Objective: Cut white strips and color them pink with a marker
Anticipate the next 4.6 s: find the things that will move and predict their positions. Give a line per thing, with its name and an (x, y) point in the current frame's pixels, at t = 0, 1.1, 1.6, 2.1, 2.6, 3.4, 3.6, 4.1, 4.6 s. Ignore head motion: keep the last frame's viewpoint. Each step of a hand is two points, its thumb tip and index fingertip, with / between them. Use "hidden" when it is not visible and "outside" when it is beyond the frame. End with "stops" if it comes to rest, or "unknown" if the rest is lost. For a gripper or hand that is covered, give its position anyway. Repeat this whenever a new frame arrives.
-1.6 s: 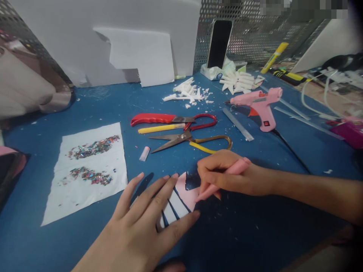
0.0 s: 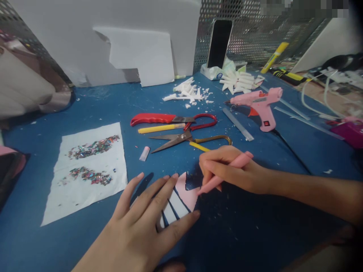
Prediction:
pink marker: (225, 173) (231, 171) (223, 184) (223, 173) (221, 172) (222, 173) (222, 173) (225, 188) (218, 177)
left hand: (179, 249)/(197, 215) (180, 249)/(199, 215) (179, 248)/(198, 215) (180, 249)/(200, 216) (178, 245)/(199, 214) stops
right hand: (201, 166)/(206, 189) (208, 161)/(215, 187) (199, 186)/(212, 188) (201, 169)/(216, 178) (201, 170)/(215, 179) (200, 166)/(219, 174) (200, 167)/(220, 175) (200, 190)/(210, 191) (198, 188)/(207, 189)

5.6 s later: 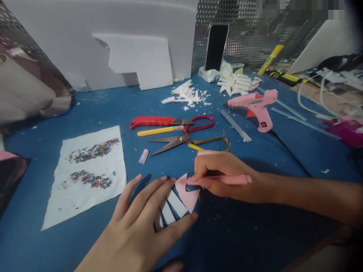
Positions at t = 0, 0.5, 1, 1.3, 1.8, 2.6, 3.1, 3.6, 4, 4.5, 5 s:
pink marker: (219, 180) (218, 175) (219, 181) (219, 179) (220, 178) (223, 186) (224, 187) (219, 181) (220, 179) (217, 174) (216, 179)

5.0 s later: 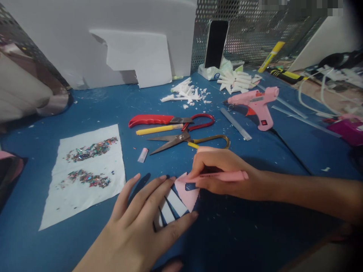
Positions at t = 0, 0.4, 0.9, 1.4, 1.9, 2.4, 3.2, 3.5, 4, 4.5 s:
pink marker: (216, 178) (220, 178) (222, 182) (224, 185) (226, 191) (226, 194) (228, 194) (228, 184) (225, 179) (239, 174)
right hand: (197, 189)/(196, 186) (197, 188)/(196, 186) (198, 192)/(196, 189) (201, 197)/(203, 199) (203, 203)/(204, 206) (203, 206)/(202, 207) (205, 208)/(206, 210) (204, 183)/(208, 198) (203, 173)/(208, 191) (217, 161)/(219, 187)

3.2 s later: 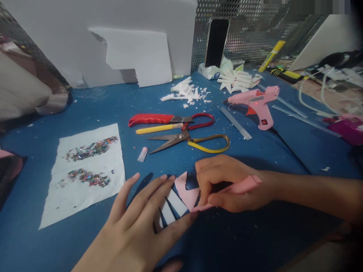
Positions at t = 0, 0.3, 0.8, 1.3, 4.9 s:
pink marker: (227, 193) (228, 184) (225, 178) (239, 173) (224, 193)
left hand: (175, 246)/(196, 213) (175, 246)/(195, 215) (175, 247)/(194, 215) (171, 238)/(197, 218) unknown
right hand: (205, 207)/(206, 209) (204, 182)/(207, 197) (203, 172)/(208, 190) (217, 160)/(219, 186) (214, 182)/(203, 195)

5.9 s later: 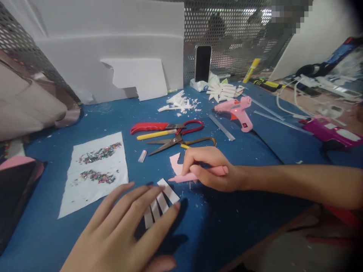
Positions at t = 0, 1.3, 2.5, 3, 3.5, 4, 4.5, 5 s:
pink marker: (199, 175) (187, 184) (198, 183) (185, 178) (188, 181) (194, 184) (200, 186) (202, 180)
right hand: (190, 170)/(188, 178) (178, 196)/(173, 192) (197, 191)/(178, 185) (177, 188)/(168, 182) (179, 184)/(171, 185) (184, 182)/(179, 189) (189, 184)/(186, 195) (196, 180)/(190, 190)

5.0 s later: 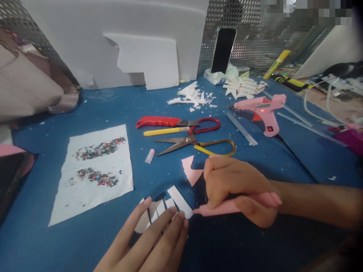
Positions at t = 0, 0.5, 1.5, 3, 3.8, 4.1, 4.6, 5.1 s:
pink marker: (237, 205) (222, 202) (221, 206) (218, 200) (213, 194) (213, 194) (227, 200) (219, 194)
left hand: (171, 239)/(187, 228) (169, 240)/(187, 227) (170, 245)/(187, 228) (169, 246)/(188, 229) (169, 241)/(188, 227) (169, 244)/(187, 229) stops
right hand: (234, 207)/(215, 212) (201, 213)/(195, 207) (198, 201)/(199, 207) (195, 198)/(197, 201) (196, 205)/(190, 196) (193, 201)/(190, 195) (206, 195)/(206, 209) (200, 196)/(199, 202)

